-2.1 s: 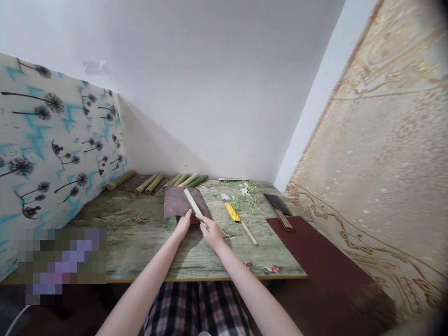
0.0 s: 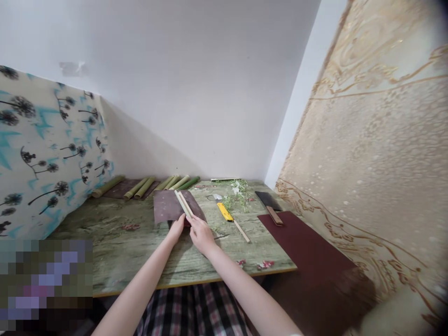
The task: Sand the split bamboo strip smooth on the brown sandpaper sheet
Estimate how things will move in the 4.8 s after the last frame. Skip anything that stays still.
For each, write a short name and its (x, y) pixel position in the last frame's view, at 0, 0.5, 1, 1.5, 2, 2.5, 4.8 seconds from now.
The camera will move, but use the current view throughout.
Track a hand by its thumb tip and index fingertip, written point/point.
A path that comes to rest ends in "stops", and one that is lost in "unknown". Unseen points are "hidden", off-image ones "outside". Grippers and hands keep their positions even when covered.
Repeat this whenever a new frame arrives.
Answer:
dusty brown sandpaper sheet: (175, 206) (175, 205) (175, 206) (172, 205) (173, 205) hidden (165, 201)
right hand: (193, 228)/(186, 216) (190, 233)/(187, 214) (188, 237)/(186, 216) (193, 235)/(184, 221) stops

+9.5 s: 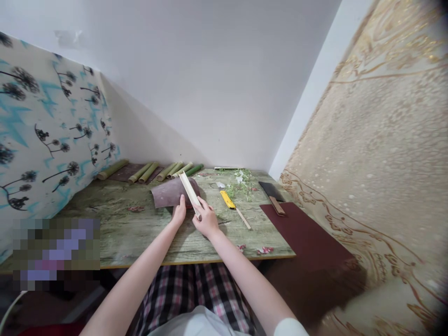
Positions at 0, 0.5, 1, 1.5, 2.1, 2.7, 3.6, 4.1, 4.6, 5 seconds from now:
left hand: (184, 196)/(190, 207) (192, 200)/(193, 206) (189, 200)/(192, 204) (188, 201)/(192, 204) (190, 203)/(192, 202) (188, 199)/(192, 203) (186, 198)/(191, 200) unknown

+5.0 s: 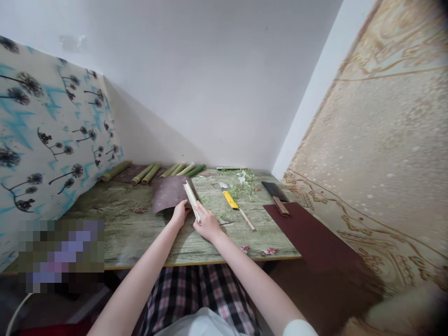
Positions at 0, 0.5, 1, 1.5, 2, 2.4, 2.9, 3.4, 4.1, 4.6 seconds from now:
right hand: (197, 220)/(193, 205) (199, 219)/(196, 203) (202, 214)/(203, 198) (200, 217)/(199, 200) (200, 217)/(199, 199) (198, 220)/(196, 201) (197, 222)/(195, 203) (198, 221)/(196, 202) (197, 218)/(198, 200) (199, 216)/(200, 200)

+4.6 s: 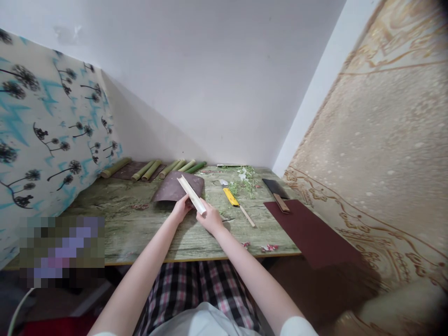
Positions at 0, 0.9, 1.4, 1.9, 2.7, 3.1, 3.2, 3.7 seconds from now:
dusty brown sandpaper sheet: (178, 188) (178, 187) (185, 188) (185, 188) (187, 189) (188, 188) stops

